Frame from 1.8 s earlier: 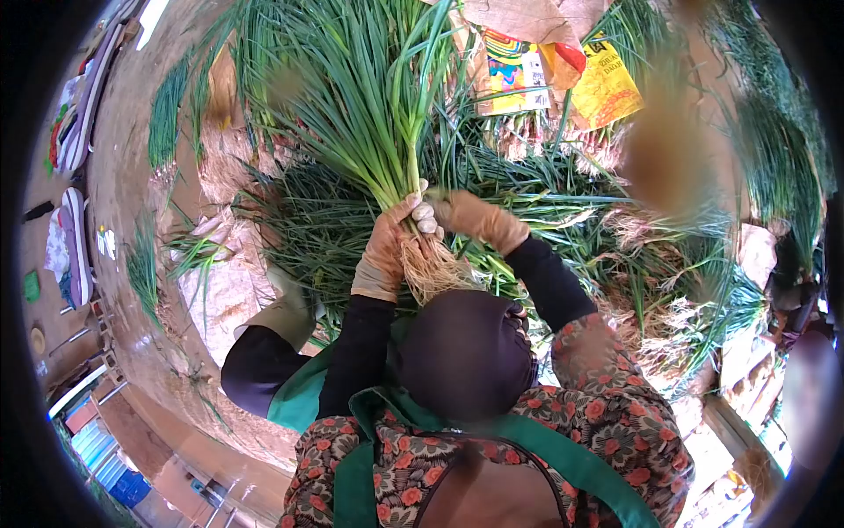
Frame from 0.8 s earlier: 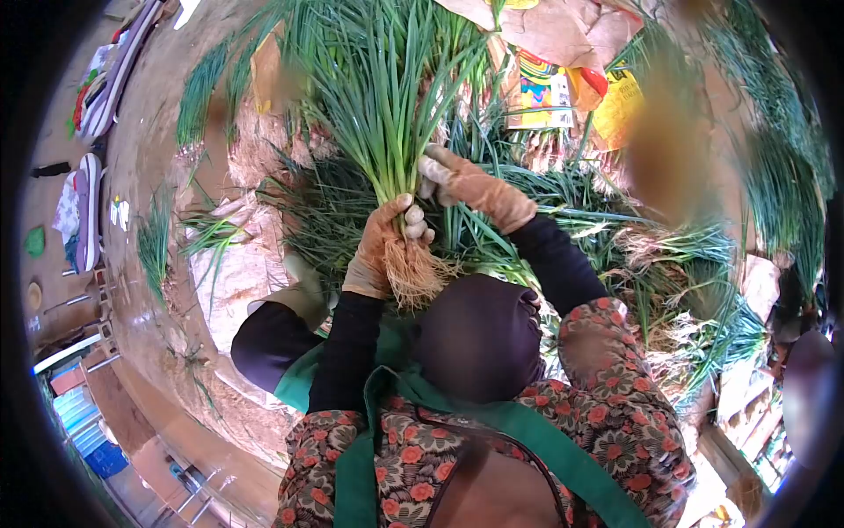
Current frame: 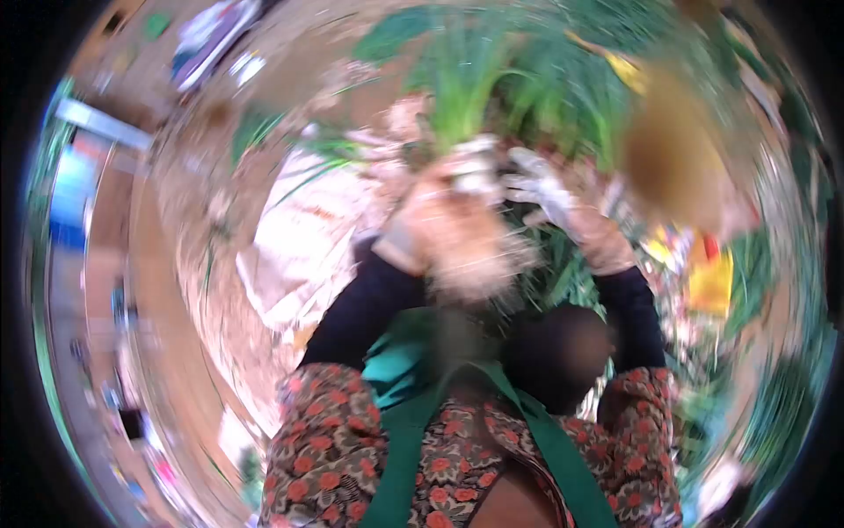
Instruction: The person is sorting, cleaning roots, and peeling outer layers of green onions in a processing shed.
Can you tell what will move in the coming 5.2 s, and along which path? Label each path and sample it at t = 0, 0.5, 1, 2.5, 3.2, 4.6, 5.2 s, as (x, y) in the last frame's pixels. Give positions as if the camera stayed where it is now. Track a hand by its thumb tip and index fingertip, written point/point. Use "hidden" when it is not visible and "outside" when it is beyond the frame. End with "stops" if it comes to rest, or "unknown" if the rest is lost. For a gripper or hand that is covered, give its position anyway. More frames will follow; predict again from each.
bunch of peeled green onions: (462, 125) (255, 176) (251, 229) (291, 237) stops
large bundle of unpeeled green onions: (561, 112) (561, 112) (561, 112) (556, 114) (567, 115) (701, 202) (687, 170)
left hand: (464, 147)/(489, 135) (248, 211)/(255, 184) (263, 237)/(272, 226) (486, 101)/(477, 96) (538, 118)/(538, 130) (611, 242)/(612, 221) (628, 248)/(638, 237)
right hand: (540, 176)/(518, 161) (373, 133)/(357, 98) (314, 222)/(309, 213) (596, 194)/(618, 171) (575, 172)/(572, 168) (725, 306)/(734, 299) (710, 229)/(710, 233)

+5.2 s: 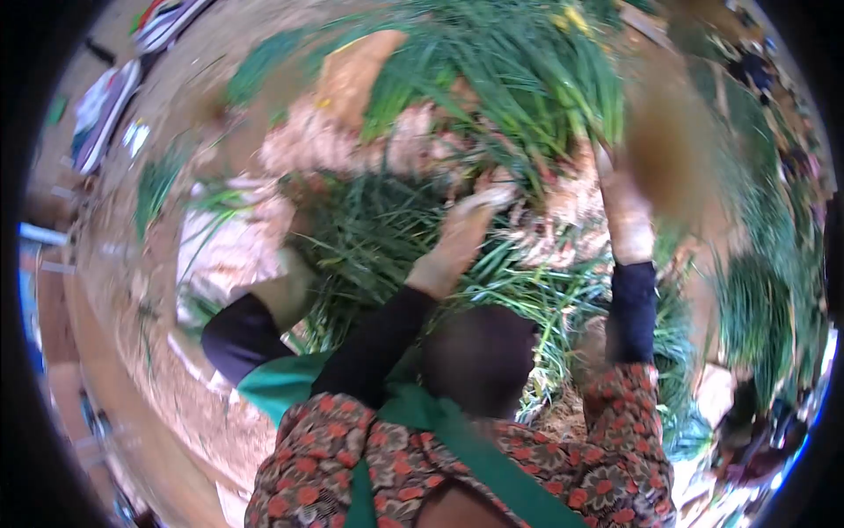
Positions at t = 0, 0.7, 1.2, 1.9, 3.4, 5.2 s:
large bundle of unpeeled green onions: (551, 116) (577, 132) stops
bunch of peeled green onions: hidden (488, 184) (454, 171) (472, 185) (456, 208) (437, 212)
left hand: (493, 217)/(503, 203) (494, 225)/(496, 235) (457, 213)/(480, 218) (490, 222)/(495, 225) (469, 242)/(477, 251) (467, 248)/(466, 251)
right hand: (587, 167)/(592, 172) (522, 188)/(522, 208) (507, 221)/(502, 212) (541, 188)/(542, 181) (480, 209)/(471, 213) (490, 217)/(481, 216)

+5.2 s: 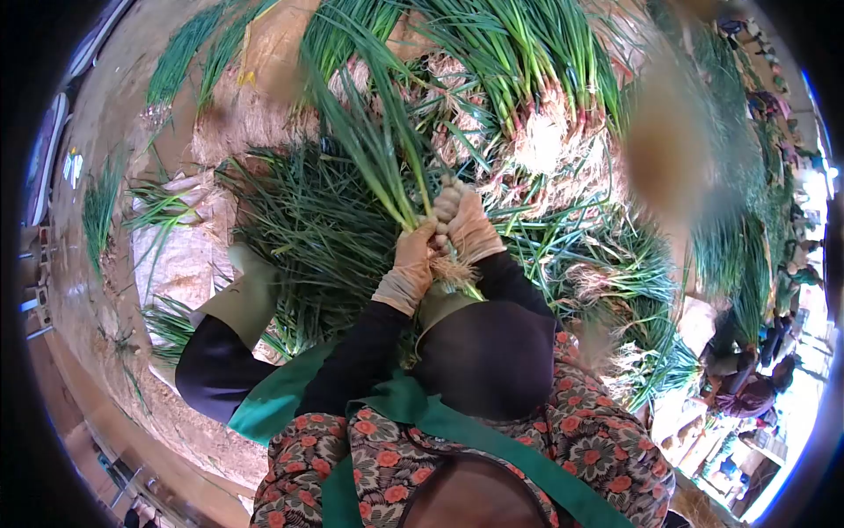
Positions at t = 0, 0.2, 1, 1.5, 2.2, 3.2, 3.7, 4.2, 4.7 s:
bunch of peeled green onions: (392, 182) (349, 178) (384, 164) (431, 128) (439, 140) (429, 143) (408, 162) (407, 174) (380, 173)
left hand: (433, 219)/(432, 223) (372, 204)/(380, 211) (427, 186)/(431, 191) (468, 158)/(467, 172) (468, 174)/(469, 165) (469, 179)/(471, 184) (449, 191)/(451, 191) (442, 203)/(441, 199) (400, 205)/(407, 190)
right hand: (453, 177)/(444, 178) (442, 207)/(446, 200) (425, 179)/(421, 181) (548, 102)/(559, 93) (472, 152)/(464, 147) (484, 145)/(488, 147) (493, 167)/(495, 169) (461, 179)/(460, 173) (456, 188)/(460, 179)

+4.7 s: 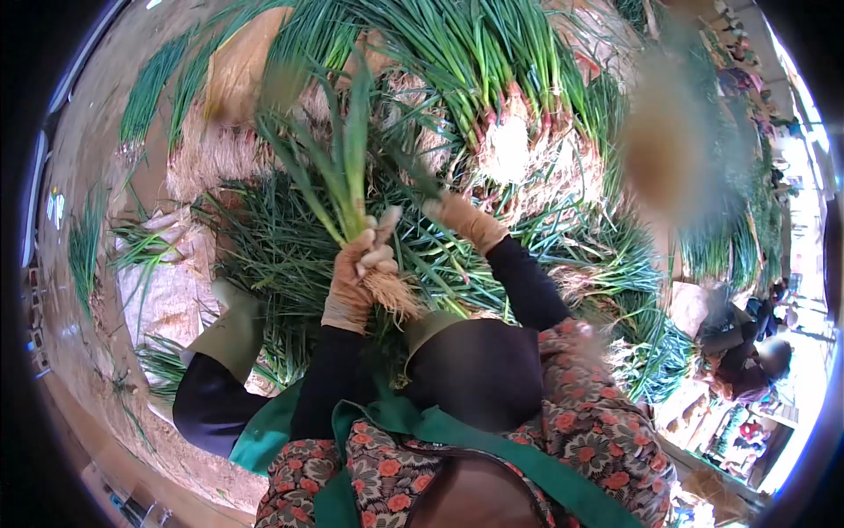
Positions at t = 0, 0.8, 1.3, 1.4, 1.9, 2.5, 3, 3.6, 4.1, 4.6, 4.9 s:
bunch of peeled green onions: (344, 205) (379, 189) (365, 197) (370, 198) (372, 207) (364, 185) (374, 203) (367, 210) (361, 221) (357, 225) (359, 228)
left hand: (367, 235)/(372, 219) (421, 218)/(425, 217) (406, 215)/(415, 216) (410, 224)/(419, 225) (408, 235)/(415, 229) (400, 197)/(413, 193) (409, 224)/(414, 228) (397, 236)/(398, 241) (380, 250)/(392, 248) (370, 248)/(384, 251) (373, 252)/(386, 255)
right hand: (425, 208)/(429, 197) (424, 187)/(408, 192) (438, 166)/(428, 169) (451, 159)/(437, 164) (415, 208)/(407, 220) (475, 141)/(490, 137) (412, 205)/(414, 200) (422, 194)/(403, 200) (402, 229)/(412, 223) (386, 222)/(387, 234) (375, 226)/(378, 230)

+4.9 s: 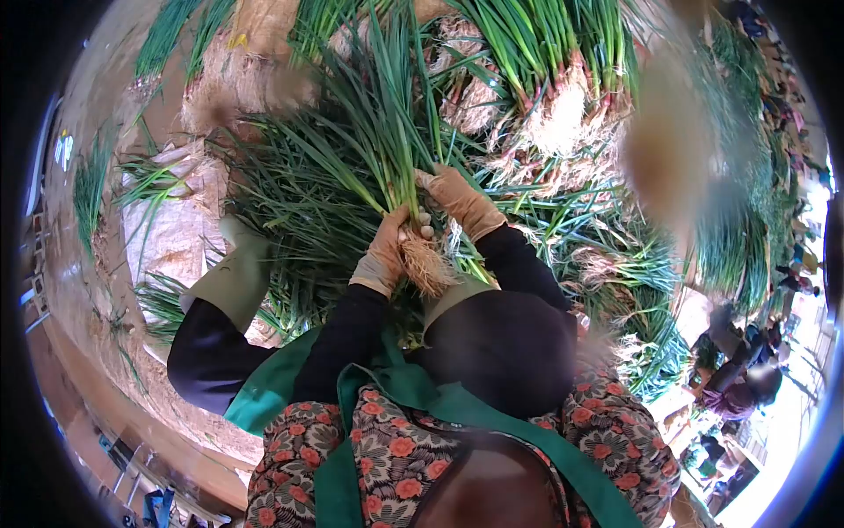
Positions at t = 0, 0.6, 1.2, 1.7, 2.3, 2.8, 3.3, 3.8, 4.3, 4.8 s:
bunch of peeled green onions: (393, 174) (380, 177) (394, 171) (400, 169) (406, 133) (404, 155) (387, 137) (411, 141) (413, 148) (348, 118)
left hand: (405, 203)/(418, 208) (379, 202)/(417, 195) (426, 196)/(432, 203) (423, 202)/(428, 199) (446, 156)/(458, 156) (439, 182)/(447, 188) (397, 168)/(418, 163) (446, 168)/(457, 175) (438, 177)/(449, 187) (353, 153)/(385, 126)
right hand: (411, 174)/(412, 179) (469, 131)/(468, 132) (431, 179)/(433, 175) (436, 203)/(437, 197) (479, 166)/(483, 159) (453, 135)/(441, 149) (456, 192)/(446, 176) (465, 199)/(460, 191) (457, 164)/(446, 171) (469, 170)/(464, 150)

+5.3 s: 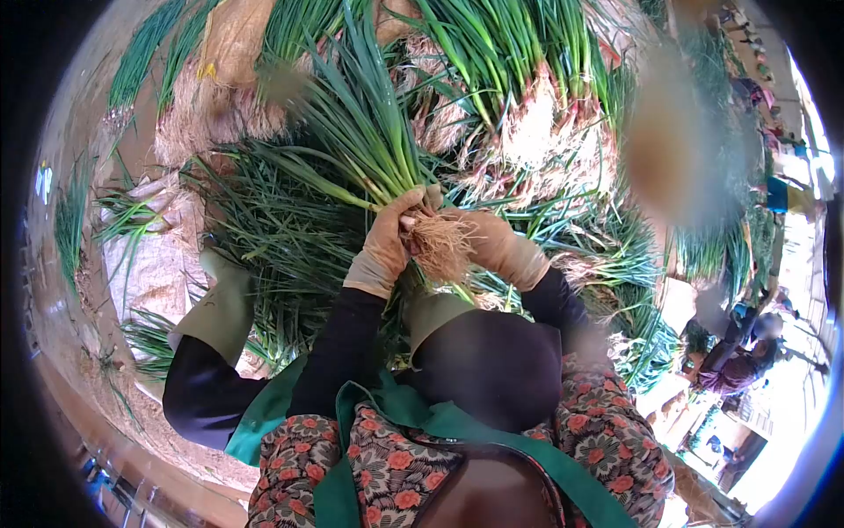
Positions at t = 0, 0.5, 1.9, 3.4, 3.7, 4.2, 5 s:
bunch of peeled green onions: (385, 166) (372, 176) (377, 168) (369, 180) (382, 180) (359, 174) (388, 181)
left hand: (415, 195)/(427, 194) (396, 211)/(405, 213) (404, 192)/(419, 187) (392, 210)/(404, 199) (402, 217)/(413, 217) (363, 204)/(391, 188) (419, 213)/(427, 220)
right hand: (446, 228)/(441, 210) (427, 180)/(426, 191) (490, 169)/(488, 156) (425, 224)/(413, 205) (424, 200)/(424, 199) (496, 166)/(501, 160) (438, 232)/(439, 214)

